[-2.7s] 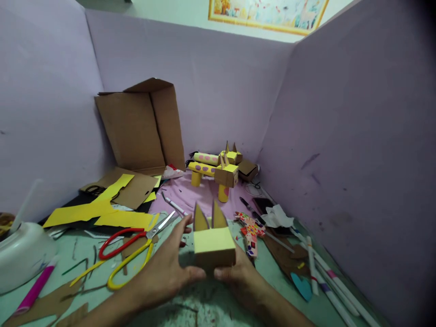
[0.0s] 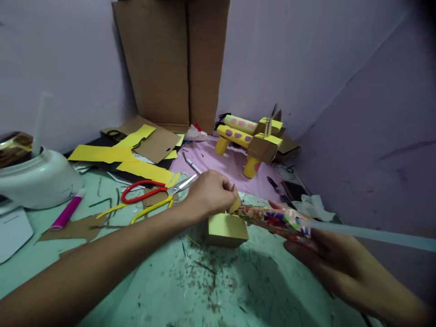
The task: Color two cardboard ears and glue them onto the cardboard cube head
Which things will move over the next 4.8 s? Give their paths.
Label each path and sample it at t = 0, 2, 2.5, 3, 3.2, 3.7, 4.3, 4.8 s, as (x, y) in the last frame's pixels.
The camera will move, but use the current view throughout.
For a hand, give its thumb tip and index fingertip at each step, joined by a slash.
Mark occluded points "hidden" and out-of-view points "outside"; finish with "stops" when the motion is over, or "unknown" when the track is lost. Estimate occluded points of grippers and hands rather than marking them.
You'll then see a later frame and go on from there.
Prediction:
yellow cardboard cube head with ears: (228, 228) (225, 229) (225, 229) (227, 230) (230, 229) (236, 230) (230, 227) (230, 228)
colorful patterned glue gun: (279, 221) (270, 218) (277, 220) (269, 207) (267, 204) (280, 214) stops
left hand: (233, 196)/(233, 203) (232, 197)/(231, 202) (230, 197)/(230, 202) (237, 199)/(236, 204) (237, 201)/(235, 208) (250, 204)/(241, 192) (219, 244)/(218, 196) (224, 244)/(221, 203)
right hand: (283, 244)/(267, 230) (284, 238)/(305, 257) (292, 241)/(294, 241) unknown

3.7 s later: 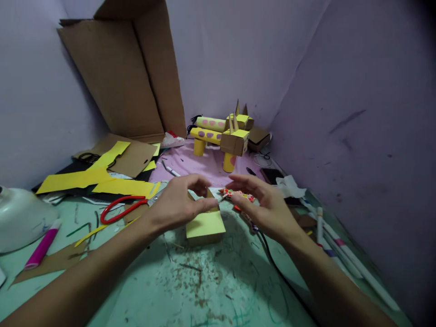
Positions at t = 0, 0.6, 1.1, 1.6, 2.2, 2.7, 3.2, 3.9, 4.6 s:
left hand: (216, 199)/(211, 190) (199, 243)/(195, 197) (202, 242)/(198, 204) (202, 243)/(199, 205) (202, 243)/(199, 206) (202, 241)/(199, 208) (200, 241)/(198, 207) (203, 242)/(199, 208) (203, 244)/(201, 206)
right hand: (231, 197)/(227, 179) (211, 200)/(205, 197) (215, 202)/(210, 203) (214, 202)/(209, 201) (214, 205)/(211, 204) (217, 206)/(213, 210) (216, 206)/(213, 210) (215, 207)/(212, 210) (220, 200)/(217, 201)

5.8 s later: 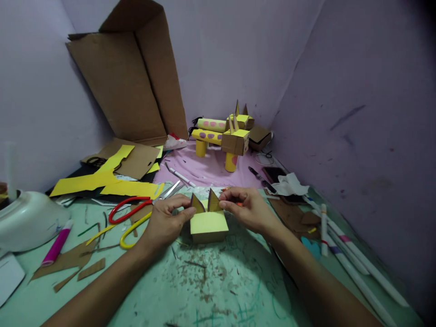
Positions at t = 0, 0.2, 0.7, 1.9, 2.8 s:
left hand: (197, 209)/(197, 214) (197, 208)/(197, 214) (197, 208)/(193, 216) (196, 208)/(189, 218) (195, 207)/(189, 218)

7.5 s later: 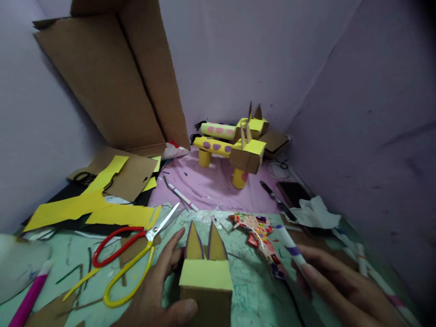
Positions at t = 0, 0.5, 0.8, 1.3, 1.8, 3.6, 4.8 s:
yellow cardboard cube head with ears: (206, 282) (202, 277) (205, 280) (205, 280) (205, 280) hidden (212, 310)
white marker with purple band: (304, 267) (289, 278) (306, 314) outside outside (311, 275) (287, 270)
small white marker cap: (284, 235) (267, 236) (275, 255) outside (115, 291) (156, 254) (156, 254)
left hand: (189, 299)/(176, 231) (194, 283)/(174, 230) (175, 312)/(160, 222) outside (117, 289)/(136, 276) unknown
right hand: (298, 264)/(284, 249) (281, 261)/(263, 253) (292, 288)/(272, 273) outside outside (289, 261)/(273, 243) (263, 255)/(254, 256)

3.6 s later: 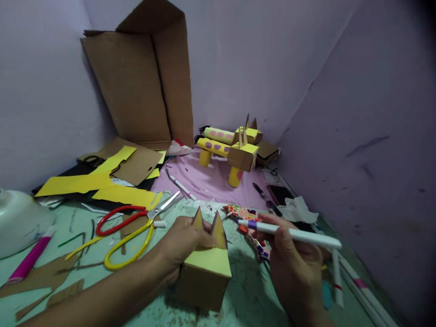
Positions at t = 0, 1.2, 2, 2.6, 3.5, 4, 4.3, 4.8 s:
white marker with purple band: (290, 234) (271, 231) (273, 231) (277, 234) (275, 232) (272, 230) (278, 233) (281, 239)
right hand: (273, 224)/(262, 215) (253, 223)/(246, 221) (253, 225)/(246, 227) (258, 227)/(250, 229) (255, 224)/(247, 223) (255, 222)/(249, 221) (257, 223)/(251, 220) (260, 230)/(252, 231)

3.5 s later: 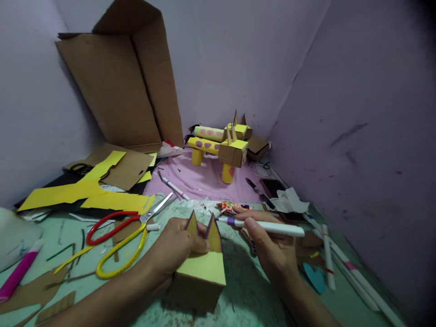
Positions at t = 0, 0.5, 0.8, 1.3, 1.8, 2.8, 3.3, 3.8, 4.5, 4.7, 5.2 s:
white marker with purple band: (263, 226) (260, 224) (265, 226) (269, 232) (266, 236) (266, 236) (264, 232) (266, 232) (269, 231) (263, 231) (263, 229)
right hand: (244, 219)/(237, 219) (244, 218)/(238, 217) (246, 218)/(239, 216) (249, 225)/(241, 227) (246, 227)/(239, 235) (245, 229)/(239, 240) (243, 227)/(237, 222) (243, 226)/(236, 222) (245, 224)/(239, 223) (241, 225)/(235, 223) (243, 223)/(237, 220)

